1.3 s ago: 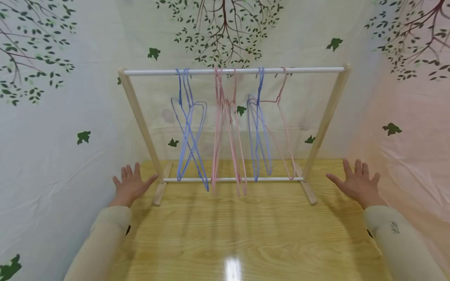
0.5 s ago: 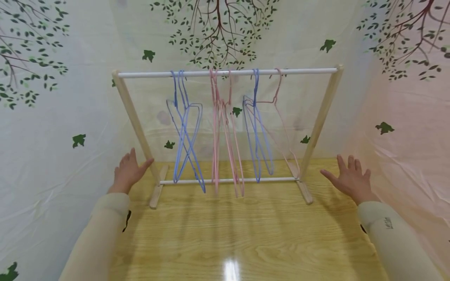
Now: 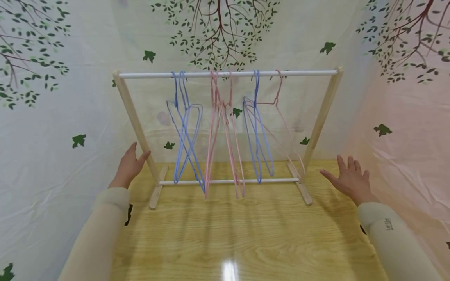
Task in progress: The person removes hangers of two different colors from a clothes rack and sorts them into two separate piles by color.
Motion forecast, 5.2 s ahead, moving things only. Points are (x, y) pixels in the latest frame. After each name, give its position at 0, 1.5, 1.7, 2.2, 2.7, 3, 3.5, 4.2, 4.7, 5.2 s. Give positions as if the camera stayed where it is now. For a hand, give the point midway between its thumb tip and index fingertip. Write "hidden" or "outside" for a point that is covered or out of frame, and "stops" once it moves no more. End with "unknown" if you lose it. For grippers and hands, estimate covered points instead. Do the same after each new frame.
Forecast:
pink wire hanger: (277, 126) (277, 126) (277, 126) (277, 126) (277, 126) (279, 127) (279, 127) (285, 119) (296, 117) (303, 125)
right hand: (332, 163) (327, 151) (324, 146) (307, 135) (291, 127) (286, 130) (288, 132) (295, 127) (309, 130) (320, 142)

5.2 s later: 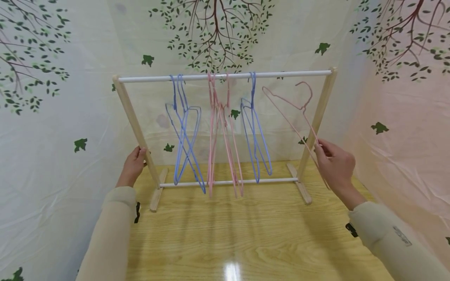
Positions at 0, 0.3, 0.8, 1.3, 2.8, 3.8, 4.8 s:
pink wire hanger: (299, 124) (304, 132) (308, 143) (306, 153) (294, 204) (289, 217) (287, 221)
right hand: (317, 141) (321, 148) (327, 159) (328, 169) (310, 210) (312, 221) (310, 218)

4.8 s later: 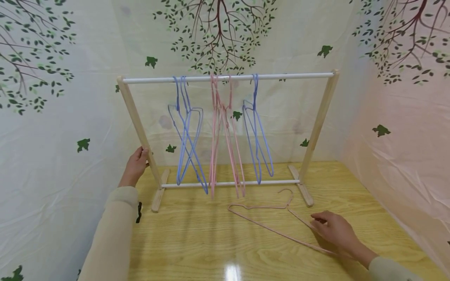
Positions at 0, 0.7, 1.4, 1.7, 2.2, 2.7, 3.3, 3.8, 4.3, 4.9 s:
blue wire hanger: (255, 133) (255, 133) (255, 133) (255, 133) (255, 133) (256, 132) (259, 130) (262, 131) (266, 132) (278, 132)
right hand: (312, 219) (306, 184) (287, 141) (272, 131) (254, 135) (255, 139) (261, 137) (265, 136) (276, 141) (294, 150)

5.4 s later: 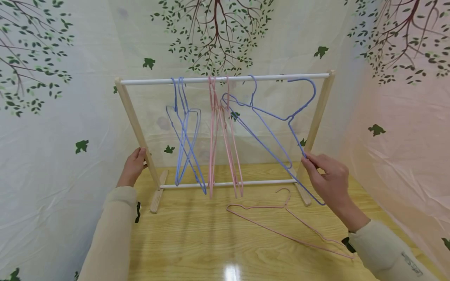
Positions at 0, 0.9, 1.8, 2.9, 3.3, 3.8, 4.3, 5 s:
blue wire hanger: (281, 140) (295, 187) (274, 211) (209, 229) (202, 230) stops
right hand: (303, 158) (323, 204) (299, 222) (232, 230) (224, 230) (226, 228) (237, 212) (260, 185)

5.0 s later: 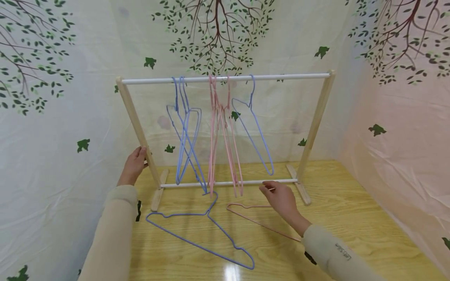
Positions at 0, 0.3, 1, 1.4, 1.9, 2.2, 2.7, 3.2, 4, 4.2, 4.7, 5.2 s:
light blue wire hanger: (252, 130) (252, 130) (252, 130) (252, 130) (252, 129) (255, 128) (261, 123) (271, 119) (281, 141) (282, 149) (279, 166) (272, 183)
right hand: (261, 185) (276, 166) (267, 125) (257, 121) (257, 122) (260, 123) (271, 118) (283, 116) (301, 144) (301, 151) (299, 167) (291, 185)

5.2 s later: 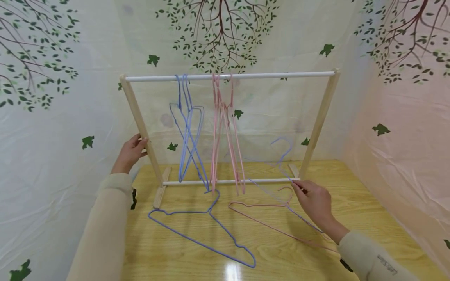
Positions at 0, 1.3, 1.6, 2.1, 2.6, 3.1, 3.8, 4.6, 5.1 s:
light blue wire hanger: (274, 182) (253, 216) (243, 224) (219, 235) (205, 237) (201, 230) stops
right hand: (293, 184) (274, 218) (264, 226) (243, 236) (223, 235) (217, 227) (223, 225) (236, 211) (250, 192)

